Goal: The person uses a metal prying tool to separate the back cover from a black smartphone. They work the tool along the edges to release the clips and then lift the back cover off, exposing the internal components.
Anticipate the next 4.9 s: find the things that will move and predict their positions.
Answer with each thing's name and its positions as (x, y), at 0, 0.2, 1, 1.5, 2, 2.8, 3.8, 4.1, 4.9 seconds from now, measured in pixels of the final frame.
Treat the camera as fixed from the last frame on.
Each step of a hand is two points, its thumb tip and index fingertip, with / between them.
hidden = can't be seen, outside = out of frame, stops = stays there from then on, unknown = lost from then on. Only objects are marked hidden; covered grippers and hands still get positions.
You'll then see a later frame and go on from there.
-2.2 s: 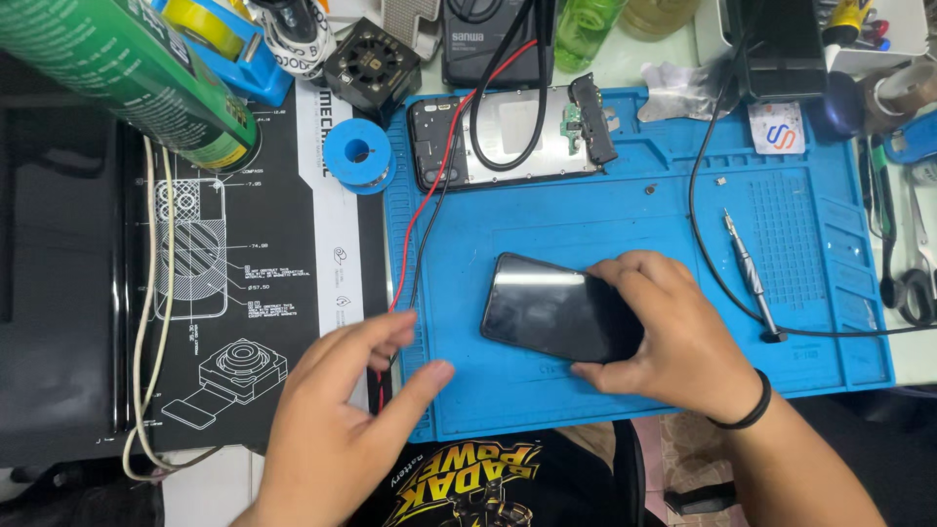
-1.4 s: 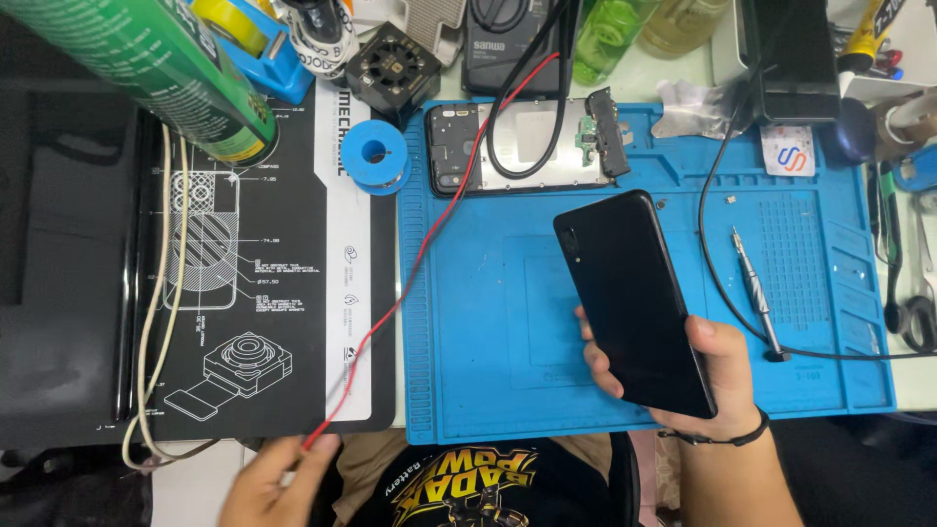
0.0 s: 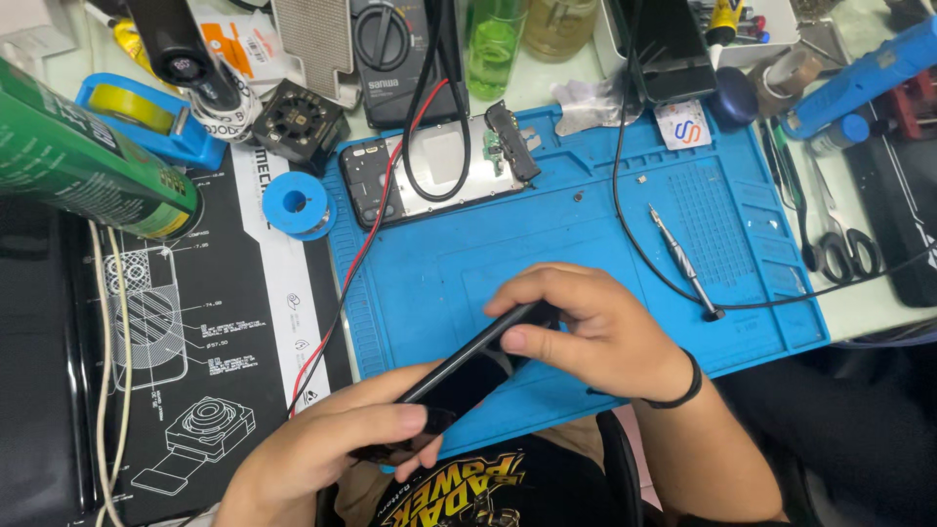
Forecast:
black smartphone with glossy back cover: (457, 384) (456, 312) (397, 336) (403, 323) (398, 347) (385, 362) (392, 353) (392, 344) (410, 341)
SIM ejector pin: hidden hidden hidden hidden hidden (475, 418) (537, 191) (533, 201) (533, 201)
left hand: (409, 416)/(466, 391) (407, 370)/(389, 292) (406, 336)/(368, 286) (411, 316)/(374, 265) (433, 363)/(368, 293) (425, 384)/(368, 305) (434, 365)/(366, 299) (439, 356)/(366, 302) (460, 340)/(388, 306)
right hand: (507, 348)/(495, 312) (538, 299)/(537, 277) (610, 255)/(617, 246) outside unknown

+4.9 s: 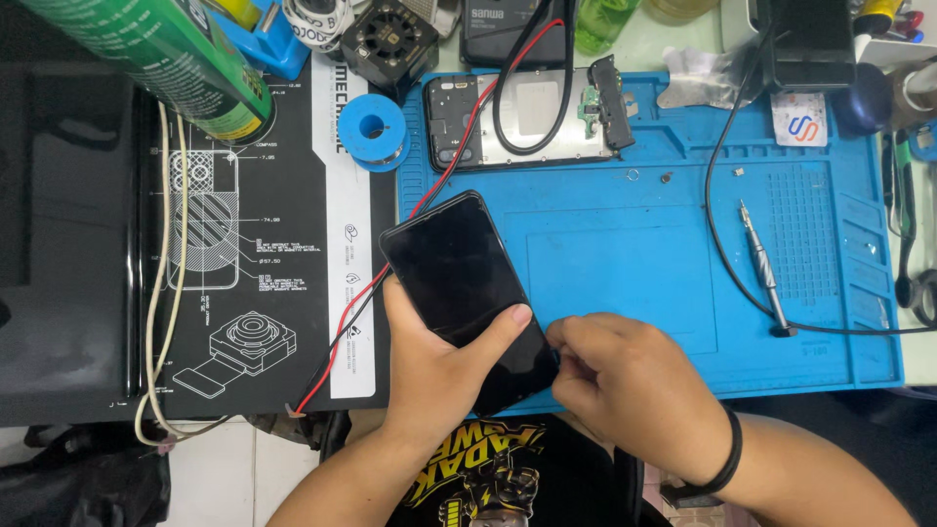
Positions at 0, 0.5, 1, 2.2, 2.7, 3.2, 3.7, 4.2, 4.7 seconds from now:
black smartphone with glossy back cover: (468, 302) (471, 299) (454, 303) (450, 266) (460, 266) (464, 275) (462, 279) (438, 297) (427, 306)
black SIM card tray: hidden (553, 341) (559, 239) (555, 179) stops
left hand: (521, 310)/(450, 263) (520, 302)/(449, 252) (504, 318)/(429, 246) (486, 299)/(403, 204) (501, 300)/(407, 206) (517, 312)/(412, 211) (516, 325)/(412, 213) (481, 343)/(428, 261) (467, 351)/(417, 272)
right hand: (561, 370)/(556, 344) (589, 358)/(553, 339) (580, 240)/(576, 230) (525, 378)/(515, 330) (533, 373)/(529, 332) (534, 372)/(537, 340) (529, 374)/(530, 343) (557, 369)/(552, 333) (797, 261)/(792, 253)

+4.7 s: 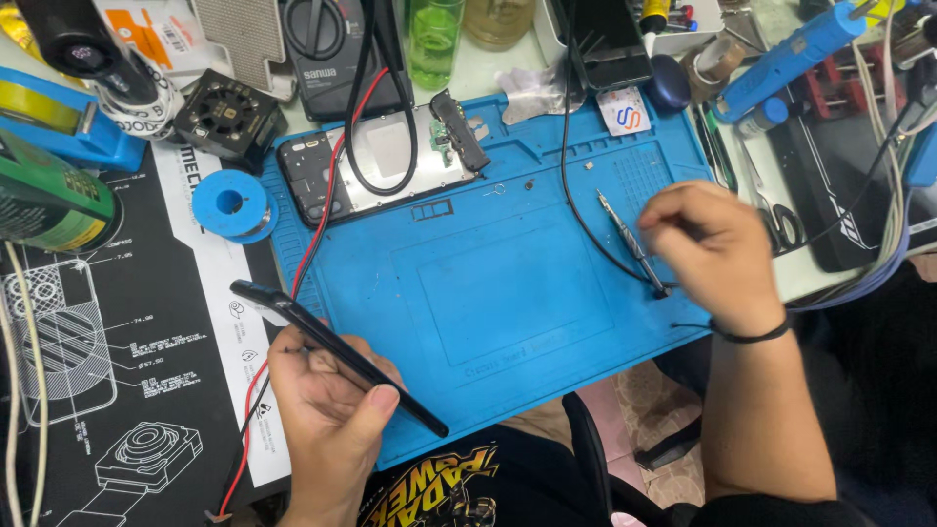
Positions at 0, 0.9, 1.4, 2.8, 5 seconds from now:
black smartphone with glossy back cover: (340, 359) (351, 351) (385, 330) (367, 345) (355, 343)
stack of dark spare phones: (605, 38) (605, 38) (605, 38) (579, 7) (596, 1)
left hand: (390, 392)/(323, 327) (400, 376)/(336, 309) (433, 360)/(365, 294) (412, 371)/(342, 300) (394, 362)/(331, 298)
right hand: (654, 230)/(648, 225) (514, 119)/(502, 87) (492, 154)/(488, 104) (576, 103)/outside unknown

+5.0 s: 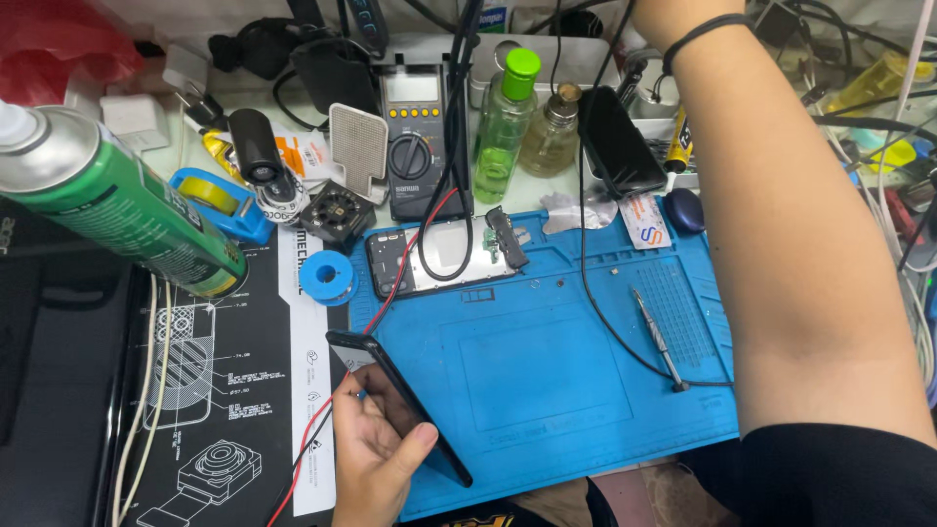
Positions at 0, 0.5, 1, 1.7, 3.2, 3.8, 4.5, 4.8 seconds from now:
black smartphone with glossy back cover: (398, 405) (395, 406) (398, 382) (398, 386) (399, 383) (400, 384) stops
thin metal prying pick: hidden (717, 63) (553, 349) (503, 451) (509, 453) (513, 453) (496, 457) (508, 453)
left hand: (430, 428)/(385, 362) (423, 428)/(382, 366) (439, 418)/(390, 364) (448, 420)/(391, 365) (461, 417)/(390, 359) stops

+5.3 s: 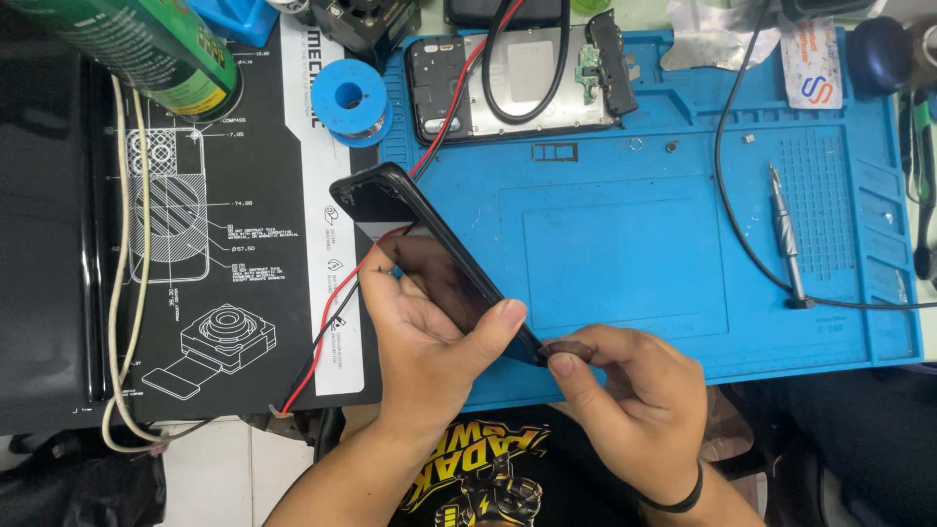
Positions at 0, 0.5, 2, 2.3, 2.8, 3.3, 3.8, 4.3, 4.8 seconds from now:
black smartphone with glossy back cover: (438, 263) (427, 267) (391, 347) (390, 356) (391, 348) (390, 342) (389, 345) (388, 357) (387, 393)
thin metal prying pick: (565, 351) (545, 351) (561, 351) (552, 362) (553, 356) (553, 361) (546, 366) (544, 370) (544, 376)
left hand: (515, 308)/(421, 226) (511, 313)/(405, 231) (485, 382)/(462, 335) (487, 384)/(464, 339) (489, 384)/(466, 338) (487, 386)/(464, 337) (488, 384)/(465, 338) (488, 389)/(463, 345) (495, 403)/(474, 363)
right hand: (560, 360)/(573, 342) (540, 355)/(556, 349) (559, 360)/(556, 340) (557, 367)/(552, 350) (559, 364)/(553, 344) (557, 370)/(553, 351) (549, 365)/(556, 347) (544, 366)/(562, 351) (552, 378)/(564, 362)

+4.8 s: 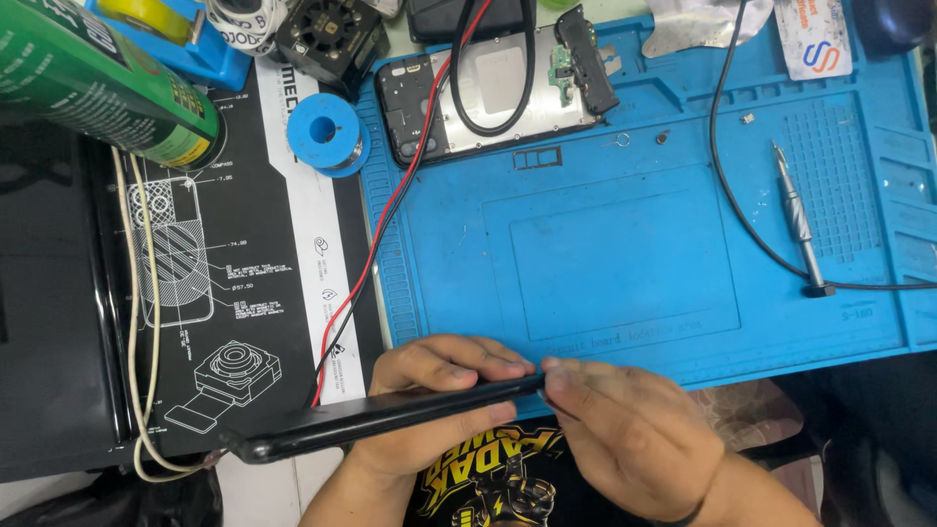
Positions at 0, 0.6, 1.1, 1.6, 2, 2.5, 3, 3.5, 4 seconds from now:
black smartphone with glossy back cover: (388, 417) (387, 391) (399, 370) (384, 373) (387, 377) (391, 371) (386, 366) (378, 368) (376, 364)
thin metal prying pick: (543, 388) (535, 375) (556, 365) (538, 367) (535, 362) (546, 350) (536, 354) (533, 352) (553, 346)
left hand: (499, 416)/(469, 382) (495, 398)/(466, 364) (499, 392)/(474, 350) (492, 390)/(461, 348) (492, 384)/(463, 344) (498, 381)/(470, 342) (500, 380)/(487, 345) (488, 379)/(457, 344) (483, 384)/(456, 342)
right hand: (553, 388)/(561, 375) (545, 369)/(552, 363) (563, 376)/(560, 353) (551, 362)/(552, 347) (549, 358)/(550, 345) (550, 357)/(557, 335) (547, 356)/(549, 340) (537, 356)/(551, 334) (561, 357)/(548, 338)

